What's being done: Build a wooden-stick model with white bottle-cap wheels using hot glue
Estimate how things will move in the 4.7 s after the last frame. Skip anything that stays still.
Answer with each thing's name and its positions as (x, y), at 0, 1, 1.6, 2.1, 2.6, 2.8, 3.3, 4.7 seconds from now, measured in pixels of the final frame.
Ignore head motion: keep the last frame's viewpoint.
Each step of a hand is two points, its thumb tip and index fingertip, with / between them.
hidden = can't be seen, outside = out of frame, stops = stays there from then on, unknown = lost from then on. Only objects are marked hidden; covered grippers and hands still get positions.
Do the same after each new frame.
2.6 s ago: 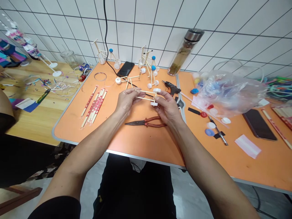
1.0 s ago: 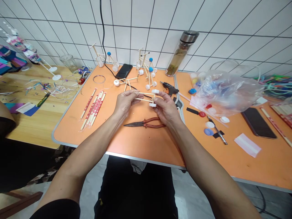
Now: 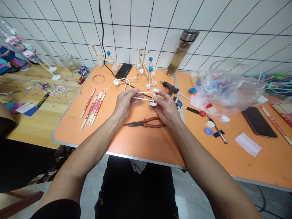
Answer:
left hand: (137, 88)/(139, 90) (136, 91)/(139, 91) (136, 91)/(139, 91) (135, 91)/(139, 91) (135, 90)/(139, 91) (135, 90)/(139, 91) (136, 91)/(140, 92) (138, 99)/(141, 91)

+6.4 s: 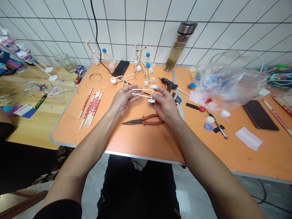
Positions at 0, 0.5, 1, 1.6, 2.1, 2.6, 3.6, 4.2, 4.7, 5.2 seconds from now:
left hand: (136, 96)/(138, 88) (136, 96)/(138, 87) (136, 96)/(138, 87) (134, 88)/(137, 88) stops

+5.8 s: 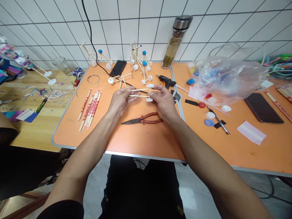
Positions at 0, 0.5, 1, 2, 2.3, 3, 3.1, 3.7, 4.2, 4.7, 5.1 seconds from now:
wooden axle frame with two white cap wheels: (147, 94) (148, 95) (147, 96) (141, 105) stops
short wooden stick: (140, 89) (140, 90) (140, 90) (139, 97) (140, 97) (140, 97) (140, 97) (142, 97) (142, 96) stops
left hand: (131, 89)/(135, 89) (131, 88)/(135, 89) (131, 89)/(134, 89) (134, 94)/(133, 89) (134, 95)/(132, 89) (137, 96)/(135, 90) (137, 96)/(135, 90) (141, 98)/(140, 96) (140, 97)/(141, 96) (143, 96)/(141, 93) (141, 100)/(140, 90)
right hand: (147, 94)/(153, 88) (147, 93)/(153, 89) (148, 94)/(152, 89) (148, 98)/(144, 94) (149, 96)/(144, 94) (149, 100)/(146, 98) (149, 100)/(146, 98) (151, 95)/(146, 93) (152, 97)/(146, 95) (150, 97)/(147, 96) (149, 103)/(146, 98)

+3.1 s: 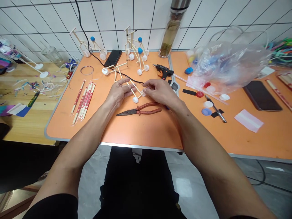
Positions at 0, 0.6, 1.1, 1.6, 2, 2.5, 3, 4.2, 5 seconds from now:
left hand: (132, 86)/(130, 80) (136, 88)/(135, 85) (136, 87)/(136, 86) (138, 85)/(136, 83) (136, 90)/(135, 80) (138, 93)/(139, 84) (140, 91)/(139, 83) (136, 98)/(141, 86) (133, 97)/(138, 85)
right hand: (145, 90)/(142, 88) (146, 84)/(142, 83) (147, 87)/(142, 85) (146, 87)/(143, 86) (145, 93)/(142, 88) (145, 92)/(142, 90) (141, 91)/(138, 89) (140, 94)/(139, 87) (141, 89)/(136, 81)

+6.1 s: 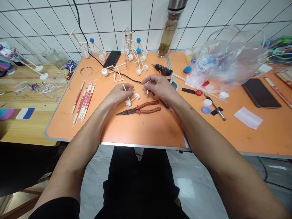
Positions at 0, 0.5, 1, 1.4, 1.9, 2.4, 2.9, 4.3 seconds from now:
wooden axle frame with two white cap wheels: (131, 99) (132, 99) (132, 99) (132, 92) (135, 91) (136, 93) (136, 92) (139, 95)
short wooden stick: (147, 89) (145, 88) (150, 80) (155, 73) (145, 81) (150, 78) (151, 78) (145, 85)
left hand: (135, 95)/(134, 89) (136, 101)/(133, 102) (133, 100)/(132, 101) (136, 95)/(135, 94) (138, 93)/(137, 92) (140, 94)/(138, 93) (140, 95)/(138, 92) (142, 96)/(140, 93)
right hand: (143, 87)/(142, 86) (143, 90)/(138, 91) (143, 77)/(152, 76) (149, 67)/(151, 73) (139, 81)/(142, 86) (144, 77)/(145, 82) (146, 80)/(146, 78) (140, 83)/(141, 83)

